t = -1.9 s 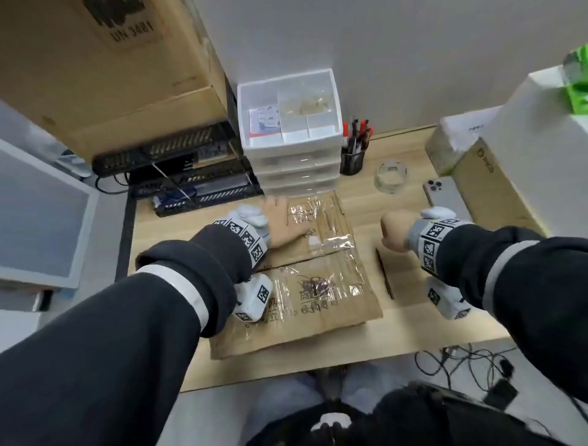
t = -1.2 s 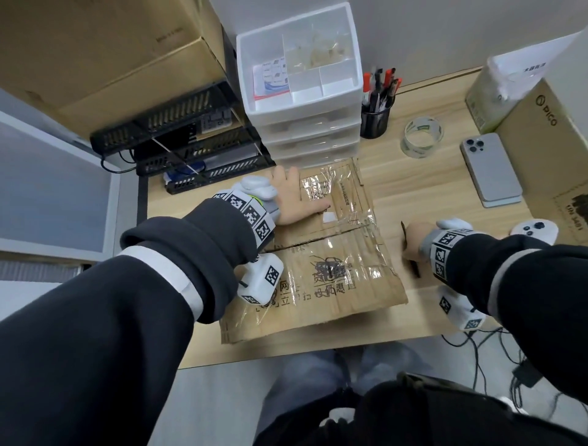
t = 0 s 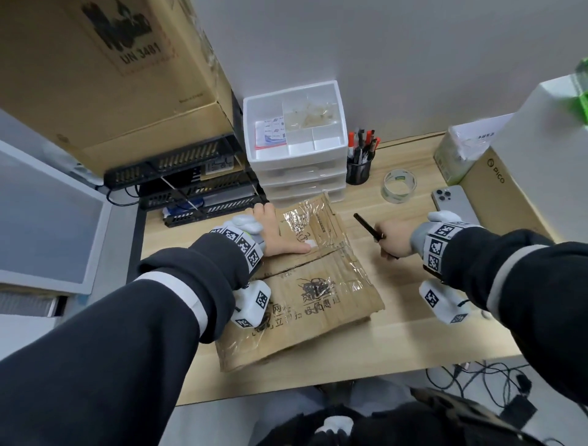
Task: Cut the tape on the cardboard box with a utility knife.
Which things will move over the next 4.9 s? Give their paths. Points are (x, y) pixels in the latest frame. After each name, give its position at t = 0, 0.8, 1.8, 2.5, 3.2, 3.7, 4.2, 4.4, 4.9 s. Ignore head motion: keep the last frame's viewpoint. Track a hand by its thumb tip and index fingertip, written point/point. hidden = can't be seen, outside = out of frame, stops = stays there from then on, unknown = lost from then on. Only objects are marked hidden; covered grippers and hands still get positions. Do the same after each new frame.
taped cardboard box: (299, 280) (290, 273) (293, 274) (288, 274) (270, 273) (264, 275) stops
black utility knife: (373, 231) (358, 219) (377, 209) (344, 200) (242, 270) (224, 280) (225, 282) (225, 280) (234, 278)
left hand: (313, 248)/(271, 219) (304, 259)/(288, 198) (314, 247)/(288, 199) (272, 269)/(278, 202) (216, 269)/(206, 250) (218, 272)/(206, 250) (237, 275)/(208, 246) (240, 270)/(208, 244) (240, 279)/(205, 246)
right hand: (382, 241)/(377, 244) (378, 223)/(362, 230) (379, 213)/(369, 209) (354, 206)/(350, 201) (255, 259)/(255, 262) (233, 271)/(235, 274) (235, 273)/(235, 276) (235, 273)/(237, 277) (243, 270)/(249, 273)

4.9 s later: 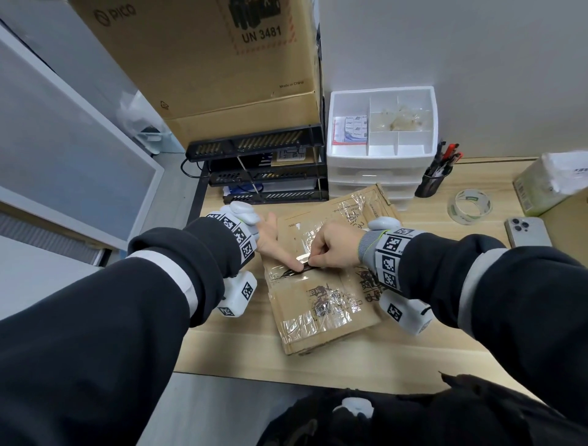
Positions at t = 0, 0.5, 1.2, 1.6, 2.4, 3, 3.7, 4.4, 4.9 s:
taped cardboard box: (326, 273) (325, 273) (335, 274) (341, 274) (341, 273) (344, 273) (349, 273) (347, 278) (351, 281)
black utility knife: (304, 268) (310, 266) (327, 262) (343, 257) (350, 253) (359, 249) (384, 241) (410, 233) (427, 228)
left hand: (305, 270)/(269, 231) (310, 274)/(270, 232) (330, 272)/(308, 216) (348, 267)/(323, 211) (355, 252)/(328, 211) (363, 260)/(336, 205) (386, 253)/(369, 194) (401, 243)/(394, 189) (422, 238)/(408, 192)
right hand: (310, 261)/(314, 265) (315, 261)/(318, 266) (332, 257)/(335, 261) (348, 253)/(351, 258) (357, 247)/(357, 250) (363, 250)/(365, 252) (388, 242)/(386, 241) (411, 233)/(409, 234) (427, 229)/(425, 229)

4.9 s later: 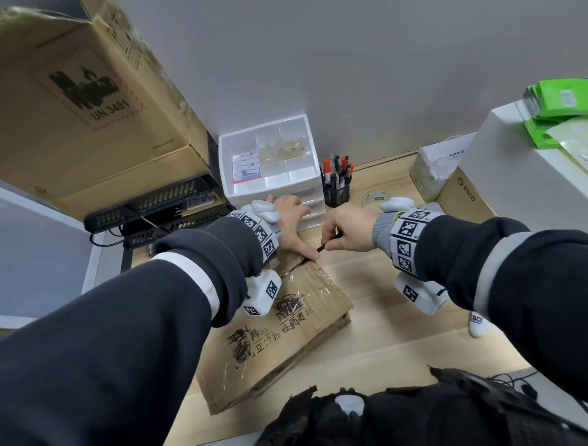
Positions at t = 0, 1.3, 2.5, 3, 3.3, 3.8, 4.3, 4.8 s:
taped cardboard box: (271, 315) (267, 318) (264, 321) (262, 320) (258, 326) (264, 327) (265, 334) (276, 321)
black utility knife: (324, 246) (327, 243) (345, 267) (338, 255) (337, 260) (341, 242) (309, 233) (313, 226)
left hand: (321, 257)/(308, 213) (288, 230)/(291, 233) (291, 232)/(290, 233) (276, 226)/(283, 230) (264, 231)/(272, 233) unknown
right hand: (324, 247)/(324, 247) (339, 244)/(322, 240) (357, 267)/(339, 268) (327, 303)/(340, 270) (332, 312)/(340, 274) (327, 254)/(339, 258) (294, 259)/(308, 248) (294, 257)/(315, 244)

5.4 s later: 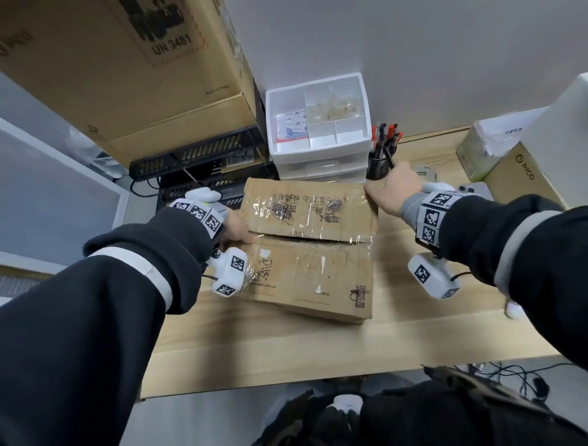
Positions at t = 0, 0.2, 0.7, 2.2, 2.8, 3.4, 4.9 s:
taped cardboard box: (308, 248) (304, 247) (296, 249) (303, 255) (304, 256) (304, 255) (315, 259)
black utility knife: (390, 161) (383, 167) (367, 187) (382, 234) (393, 218) (395, 222) (393, 257)
left hand: (255, 244)/(240, 244) (251, 246)/(234, 246) (273, 246)/(251, 245) (324, 226)/(318, 185) (328, 229)/(317, 184) (327, 228)/(315, 184) (342, 239)/(330, 194)
right hand: (368, 180)/(387, 182) (364, 188)/(376, 195) (350, 194)/(356, 197) (386, 234)/(387, 248) (397, 222)/(392, 227) (407, 231)/(392, 228) (392, 208)/(386, 212)

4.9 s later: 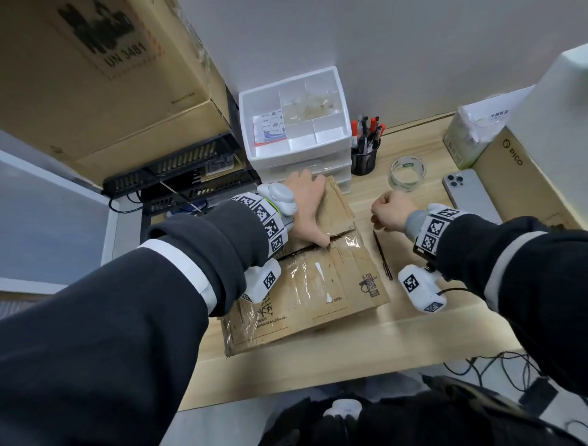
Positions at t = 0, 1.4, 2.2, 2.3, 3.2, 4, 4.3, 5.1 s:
black utility knife: (382, 255) (382, 255) (382, 255) (382, 255) (382, 255) (382, 253) (379, 255) (384, 242)
left hand: (327, 244)/(312, 198) (331, 239)/(314, 202) (340, 255)/(318, 204) (341, 257)/(318, 203) (339, 251)/(319, 203) (341, 220)/(315, 199) (342, 220)/(316, 199) (338, 244)/(317, 200)
right hand: (378, 206)/(373, 210) (349, 243)/(359, 227) (346, 242)/(360, 231) (346, 242)/(360, 231) (347, 243)/(360, 232) (384, 274)/(390, 269) (390, 271)/(391, 272) (388, 253)/(395, 260)

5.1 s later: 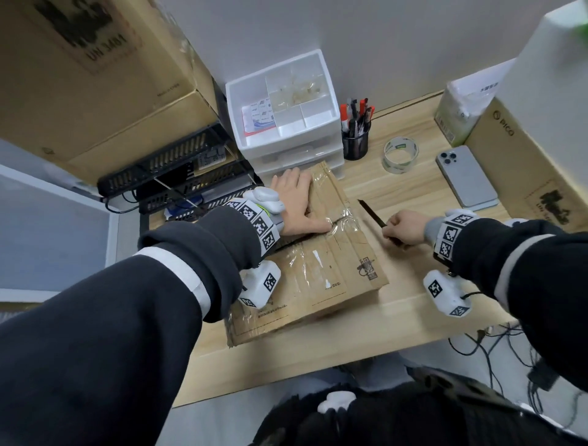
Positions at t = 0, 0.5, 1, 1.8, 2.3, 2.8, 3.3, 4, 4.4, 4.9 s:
black utility knife: (379, 222) (376, 213) (382, 210) (382, 211) (384, 214) (388, 220) (395, 227) (405, 242) (416, 231) (403, 238)
right hand: (385, 233)/(392, 239) (390, 220)/(379, 225) (391, 213)/(388, 222) (390, 212)/(386, 224) (393, 217)/(390, 229) (394, 223)/(394, 236) (399, 230)/(400, 243) (409, 246)/(412, 260) (422, 231)/(421, 246) (406, 251)/(403, 251)

